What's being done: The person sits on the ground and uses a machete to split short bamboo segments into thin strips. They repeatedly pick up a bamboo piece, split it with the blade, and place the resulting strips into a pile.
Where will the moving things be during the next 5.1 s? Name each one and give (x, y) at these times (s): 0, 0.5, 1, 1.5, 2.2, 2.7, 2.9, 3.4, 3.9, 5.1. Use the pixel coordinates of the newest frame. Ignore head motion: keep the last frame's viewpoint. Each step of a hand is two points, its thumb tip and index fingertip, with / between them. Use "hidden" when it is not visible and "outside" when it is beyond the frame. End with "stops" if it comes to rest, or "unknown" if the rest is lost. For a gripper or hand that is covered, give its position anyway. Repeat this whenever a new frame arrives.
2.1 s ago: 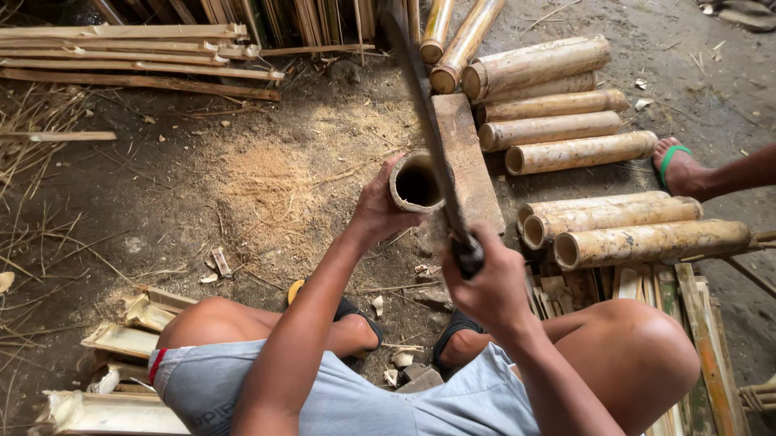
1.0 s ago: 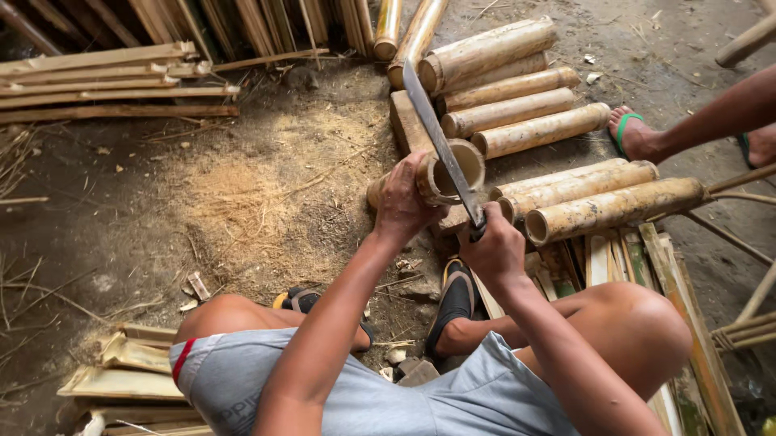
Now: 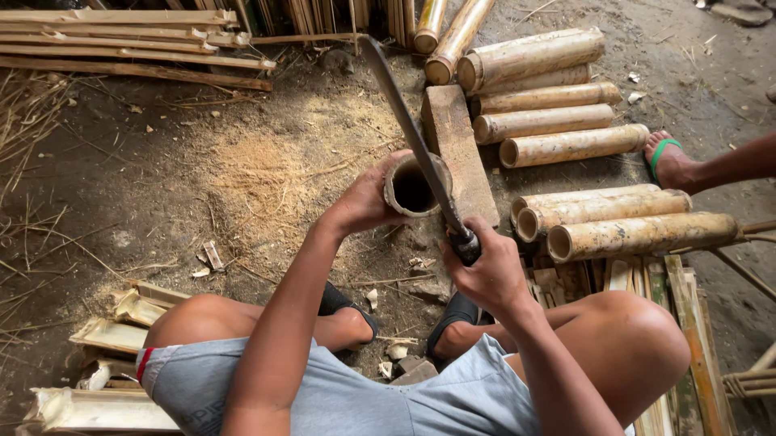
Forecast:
machete with dark wrapped handle: (423, 157) (433, 152) (429, 154) (469, 170) (432, 160) (426, 167) (524, 136) (458, 135) (448, 146) (461, 184)
bamboo segment with grey-brown rim: (416, 189) (422, 185) (427, 178) (444, 185) (408, 179) (419, 190) (419, 188) (443, 186) (431, 183) (404, 169)
left hand: (416, 225)/(423, 154) (438, 218)/(417, 156) (439, 214)/(416, 143) (461, 211)/(444, 148) (426, 211)/(403, 142) (421, 228)/(414, 156) (420, 224)/(414, 152) (440, 223)/(435, 147) (439, 216)/(423, 146) (435, 188)/(390, 147)
right hand: (444, 248)/(456, 236) (445, 243)/(455, 233) (445, 235)/(455, 222) (471, 230)/(485, 224) (448, 268)/(461, 264) (441, 266)/(455, 258) (465, 268)/(475, 262) (469, 258)/(468, 235) (452, 226)/(462, 216) (463, 219)/(481, 214)

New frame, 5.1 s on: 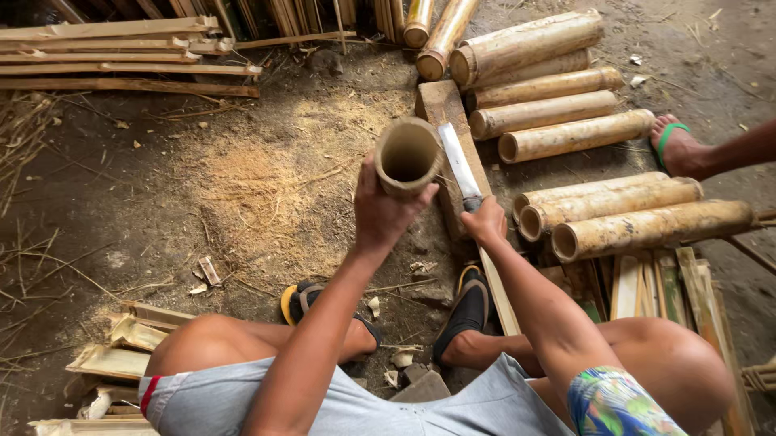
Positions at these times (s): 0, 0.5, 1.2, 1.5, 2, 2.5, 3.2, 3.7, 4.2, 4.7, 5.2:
bamboo segment with grey-brown rim: (406, 167) (387, 162) (390, 235) (375, 230) (405, 192) (372, 217) (405, 209) (376, 215) (331, 227) (358, 216) (403, 233)
left hand: (439, 187)/(391, 145) (419, 182)/(359, 151) (408, 227)/(399, 205) (371, 182)/(360, 177) (432, 186)/(420, 193) (317, 104)/(326, 117) (428, 162)/(413, 187) (378, 130)/(372, 156) (159, 69)/(196, 99) (199, 102)/(237, 147) (381, 153)/(378, 189)
right hand: (467, 214)/(485, 208) (388, 170)/(399, 128) (434, 226)/(420, 229) (493, 210)/(482, 214) (434, 190)/(419, 212) (569, 181)/(545, 189) (434, 172)/(429, 183) (409, 182)/(411, 198) (498, 224)/(488, 229) (479, 204)/(472, 215) (432, 203)/(434, 224)

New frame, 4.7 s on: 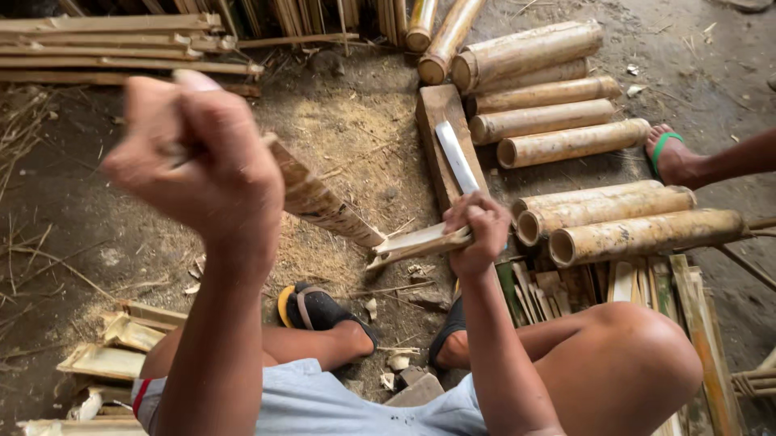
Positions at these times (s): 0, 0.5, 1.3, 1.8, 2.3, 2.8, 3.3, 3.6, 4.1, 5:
bamboo segment with grey-brown rim: (358, 224) (398, 240) (389, 221) (400, 225) (400, 221) (384, 235) (420, 222) (412, 224) (429, 215) (51, 198)
left hand: (198, 110)/(235, 155) (380, 161)/(377, 197) (346, 129)/(351, 173) (372, 145)/(372, 179) (367, 158)/(387, 194) (306, 116)/(324, 144) (280, 124)/(300, 170) (343, 142)/(345, 184) (409, 158)/(417, 186) (96, 154)/(108, 140)
right hand: (478, 211)/(471, 222) (431, 211)/(433, 232) (449, 217)/(438, 234) (481, 204)/(463, 214) (418, 178)/(405, 189) (442, 225)/(429, 215) (542, 207)/(516, 215) (442, 213)/(431, 222) (460, 202)/(450, 192) (175, 223)/(166, 157)

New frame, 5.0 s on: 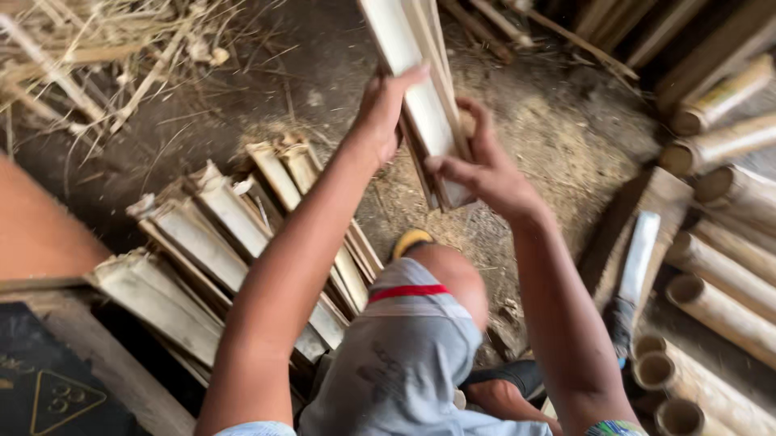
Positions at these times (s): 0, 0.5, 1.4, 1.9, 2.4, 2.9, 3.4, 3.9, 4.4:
machete with dark wrapped handle: (633, 281) (633, 281) (633, 281) (633, 281) (633, 281) (633, 281) (633, 281) (608, 280) (711, 218)
bamboo segment with grey-brown rim: (418, 91) (320, 158) (315, 180) (355, 199) stops
speckled tan bamboo segment: (715, 426) (715, 426) (715, 426) (715, 426) outside outside outside outside outside
left hand: (420, 70)/(418, 61) (340, 212)/(325, 209) (349, 223)/(344, 205) (544, 244)/(541, 231) outside/(715, 402) (684, 420)/(663, 365) (663, 249)/(661, 172) (613, 222)/(596, 156) (615, 250)/(623, 188)
right hand: (435, 158)/(457, 104) (362, 246)/(375, 226) (530, 303)/(527, 277) (650, 322)/(652, 310) outside (671, 425)/(743, 410) (618, 238)/(711, 181) (577, 313)/(614, 301) (650, 275)/(672, 268)

